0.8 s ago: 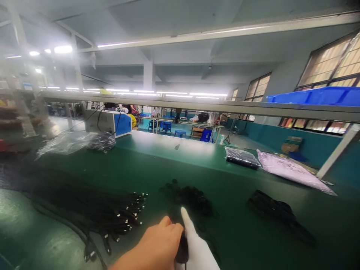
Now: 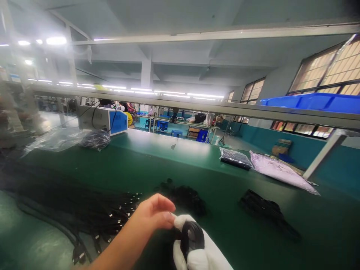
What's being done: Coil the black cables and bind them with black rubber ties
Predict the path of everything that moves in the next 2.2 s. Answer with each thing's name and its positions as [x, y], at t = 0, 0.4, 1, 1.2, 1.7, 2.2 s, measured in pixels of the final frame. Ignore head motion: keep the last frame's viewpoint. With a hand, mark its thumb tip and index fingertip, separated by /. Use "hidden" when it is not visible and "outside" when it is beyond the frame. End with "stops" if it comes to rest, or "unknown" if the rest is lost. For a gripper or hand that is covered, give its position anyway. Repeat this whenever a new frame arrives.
black cable: [192, 240] [181, 240] [176, 241] [175, 237] [173, 237] [170, 240]
left hand: [173, 219]/[174, 213] [175, 229]/[186, 217] [171, 228]/[177, 220] [171, 227]/[167, 233] [173, 233]/[168, 241] [159, 228]/[173, 225]
right hand: [195, 262]/[176, 226] [182, 217]/[165, 238] [175, 250]/[165, 236] [177, 248]/[168, 234] [176, 253]/[167, 235] [168, 254]/[162, 224]

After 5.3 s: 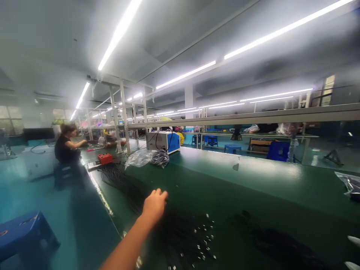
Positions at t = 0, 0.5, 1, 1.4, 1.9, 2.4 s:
black cable: [164, 204] [183, 217] outside outside outside outside
left hand: [167, 201]/[165, 199] [190, 211]/[191, 211] outside outside unknown

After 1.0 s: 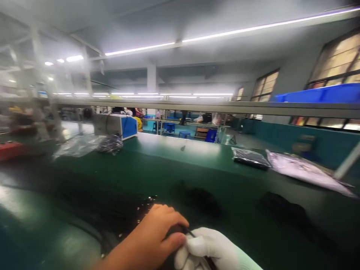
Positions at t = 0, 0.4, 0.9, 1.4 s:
black cable: [192, 235] [209, 245] [231, 233] [211, 258]
left hand: [181, 227]/[189, 225] [200, 227]/[209, 237] unknown
right hand: [192, 242]/[182, 267] [202, 268]/outside [261, 198]/[247, 195] [215, 229]/[195, 238]

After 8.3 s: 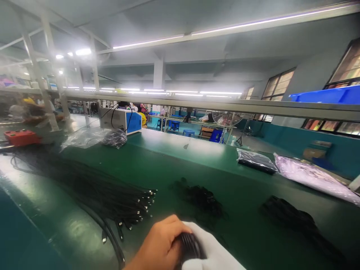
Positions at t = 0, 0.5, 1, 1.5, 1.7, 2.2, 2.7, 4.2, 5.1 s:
black cable: [190, 247] [188, 251] [190, 246] [184, 254] [185, 251] [186, 250] [217, 221] [193, 237] [206, 237]
left hand: [180, 244]/[192, 240] [179, 239]/[183, 229] outside [171, 236]/[178, 235] [171, 238]/[178, 237] [169, 231]/[177, 226] [177, 223]/[180, 222] [184, 267]/[199, 227] [193, 215]/[190, 214]

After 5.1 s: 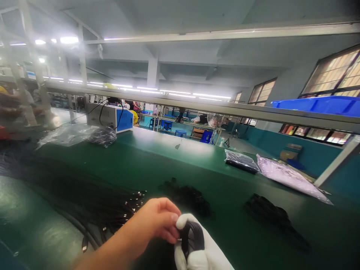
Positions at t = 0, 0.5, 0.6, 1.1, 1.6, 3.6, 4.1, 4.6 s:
black cable: [192, 239] [183, 238] [179, 239] [176, 230] [173, 235] hidden hidden hidden
black cable: hidden hidden hidden hidden hidden [92, 193] [81, 174] [160, 222]
left hand: [180, 218]/[178, 217] [177, 228]/[187, 213] [176, 228]/[185, 215] [178, 234]/[174, 234] [162, 224]/[175, 221] [92, 195]/[99, 195] [82, 169]/[84, 168] [136, 194]/[143, 196]
right hand: [194, 261]/[179, 227] [184, 213]/[170, 227] [180, 215]/[168, 225] [172, 255]/[168, 222] [171, 263]/[164, 224] unknown

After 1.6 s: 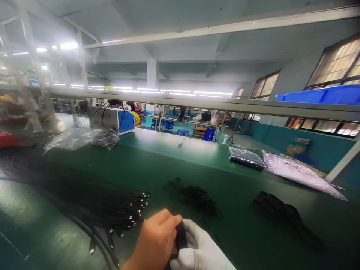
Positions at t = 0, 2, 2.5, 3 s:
black cable: hidden [98, 195] [86, 177] [166, 224]
left hand: [169, 225]/[182, 222] [98, 197]/[105, 198] [87, 172]/[90, 171] [141, 196]/[148, 198]

